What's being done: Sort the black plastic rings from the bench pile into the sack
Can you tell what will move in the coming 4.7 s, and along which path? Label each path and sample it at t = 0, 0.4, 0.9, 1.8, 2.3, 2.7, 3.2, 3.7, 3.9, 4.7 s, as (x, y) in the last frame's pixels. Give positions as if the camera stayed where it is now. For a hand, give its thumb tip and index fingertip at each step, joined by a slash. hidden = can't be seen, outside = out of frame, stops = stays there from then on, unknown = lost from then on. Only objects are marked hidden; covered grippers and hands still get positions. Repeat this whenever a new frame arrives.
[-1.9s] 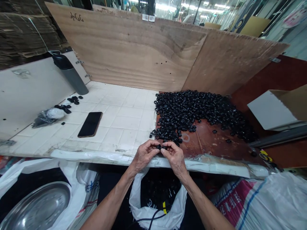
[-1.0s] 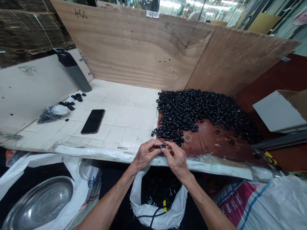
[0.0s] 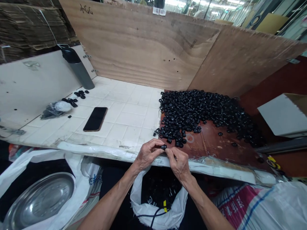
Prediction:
black plastic ring: (164, 147) (165, 148) (164, 162) hidden hidden hidden hidden hidden hidden hidden
black plastic ring: hidden hidden hidden (165, 146) (165, 147) (168, 147) (169, 146) (169, 147) (168, 146) (167, 156)
left hand: (164, 151)/(165, 147) (164, 151)/(165, 147) (164, 156)/(165, 154) (163, 147)/(167, 144) (166, 149)/(169, 143) (169, 151)/(169, 145) (169, 150)/(170, 146) (169, 151)/(170, 146) (169, 149)/(170, 146) (165, 158)/(170, 156)
right hand: (168, 151)/(165, 152) (168, 152)/(166, 148) (174, 152)/(174, 150) (175, 150)/(171, 146) (171, 150)/(170, 143) (173, 149)/(170, 145) (173, 147)/(169, 147) (174, 147)/(168, 146) (173, 149)/(170, 155) (170, 150)/(169, 162)

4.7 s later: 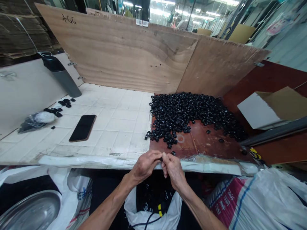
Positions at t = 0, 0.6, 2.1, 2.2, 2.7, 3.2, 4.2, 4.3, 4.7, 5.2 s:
black plastic ring: hidden hidden (151, 146) (151, 147) (154, 149) (157, 151) stops
black plastic ring: hidden hidden (163, 150) (162, 149) (158, 151) stops
left hand: (159, 161)/(164, 158) (158, 165)/(160, 161) (153, 151)/(151, 144) (152, 151)/(151, 144) (153, 151)/(153, 146) (156, 154)/(157, 148) (156, 154)/(157, 151) stops
right hand: (163, 152)/(163, 164) (163, 159)/(161, 164) (163, 152)/(164, 147) (161, 152)/(163, 148) (158, 154)/(158, 149) (161, 153)/(159, 150) (159, 152)/(158, 154) (160, 151)/(159, 157) (161, 152)/(160, 158) (160, 153)/(157, 152)

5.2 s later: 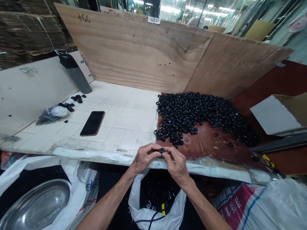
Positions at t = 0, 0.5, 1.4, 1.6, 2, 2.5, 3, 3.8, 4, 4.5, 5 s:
black plastic ring: hidden hidden hidden hidden (162, 145) (162, 145) (165, 148) (166, 148) (166, 149) stops
black plastic ring: hidden hidden (173, 146) (173, 146) (173, 151) (172, 147) (168, 148) (167, 148) (167, 149) stops
left hand: (161, 154)/(162, 151) (161, 156)/(162, 154) (158, 166)/(159, 164) (159, 143)/(161, 138) (157, 143)/(159, 143) (161, 147)/(164, 143) (165, 151)/(167, 147) (166, 151)/(168, 147) stops
right hand: (165, 153)/(162, 152) (165, 156)/(163, 156) (167, 157)/(168, 161) (172, 148)/(172, 146) (171, 151)/(172, 154) (172, 150)/(171, 146) (169, 151)/(168, 148) (171, 151)/(168, 149) (170, 152)/(167, 150) (169, 148)/(168, 149) (170, 149)/(171, 144)

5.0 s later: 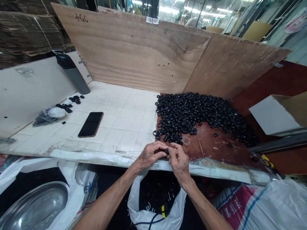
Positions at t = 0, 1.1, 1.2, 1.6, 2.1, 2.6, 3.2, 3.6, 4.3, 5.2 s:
black plastic ring: (166, 151) (161, 161) hidden hidden hidden hidden hidden hidden hidden hidden
black plastic ring: (167, 151) (161, 161) hidden hidden hidden hidden hidden hidden hidden hidden
black plastic ring: hidden hidden hidden (169, 144) (167, 150) (165, 149) (162, 149) (161, 149) stops
left hand: (167, 153)/(169, 149) (161, 161)/(162, 161) (159, 154)/(158, 152) (157, 140)/(158, 136) (157, 151)/(160, 146) (159, 151)/(161, 146) (161, 153)/(162, 147) (161, 154)/(161, 148) (159, 152)/(159, 149) (159, 151)/(159, 147)
right hand: (170, 150)/(170, 145) (166, 158)/(166, 162) (170, 154)/(171, 155) (172, 146)/(170, 144) (166, 153)/(166, 147) (164, 152)/(164, 148) (165, 152)/(163, 150) (164, 152)/(162, 151) (162, 150)/(161, 151) (162, 148)/(161, 144)

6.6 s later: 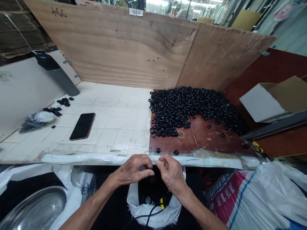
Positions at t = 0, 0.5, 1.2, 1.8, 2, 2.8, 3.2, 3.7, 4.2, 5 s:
black plastic ring: hidden (155, 136) (156, 143) (158, 145) (159, 145) (158, 146) hidden hidden hidden hidden
black plastic ring: (158, 150) (169, 148) (159, 144) (158, 145) (160, 144) (159, 146) hidden hidden hidden hidden
black plastic ring: hidden hidden hidden hidden hidden hidden hidden (155, 140) (149, 135) (159, 138)
black plastic ring: (176, 152) (176, 152) (176, 152) (176, 152) (176, 152) (176, 152) (173, 149) (169, 146) (157, 150) (163, 139)
left hand: (152, 167)/(151, 167) (156, 138)/(156, 136) (158, 148)/(156, 142) (158, 149)/(160, 144) (157, 148)/(159, 145) (158, 149)/(159, 146) (158, 154)/(157, 152) (155, 142)/(158, 139) (150, 137)/(152, 130) (158, 139)/(161, 137)
right hand: (159, 160)/(159, 161) (168, 147)/(169, 149) (162, 146)/(160, 144) (162, 145)/(159, 145) (161, 147)/(159, 147) (160, 148)/(160, 147) (173, 153)/(173, 150) (169, 147)/(166, 145) (157, 152)/(154, 145) (163, 141)/(164, 137)

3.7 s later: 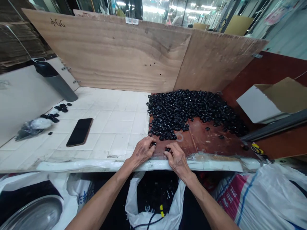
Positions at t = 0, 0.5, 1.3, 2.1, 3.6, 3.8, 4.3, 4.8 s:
black plastic ring: (153, 144) (148, 138) (157, 141) (157, 147) stops
black plastic ring: (168, 149) (156, 153) (162, 142) (158, 146) stops
left hand: (154, 145)/(157, 142) (149, 141)/(151, 133) (157, 142)/(160, 140) (157, 149)/(158, 145) (158, 151)/(159, 148) stops
right hand: (168, 150)/(165, 148) (156, 155)/(153, 149) (162, 144)/(163, 140) (161, 148)/(159, 147) (161, 147)/(162, 142) (161, 149)/(160, 147) (161, 148)/(160, 145) (161, 147)/(162, 141)

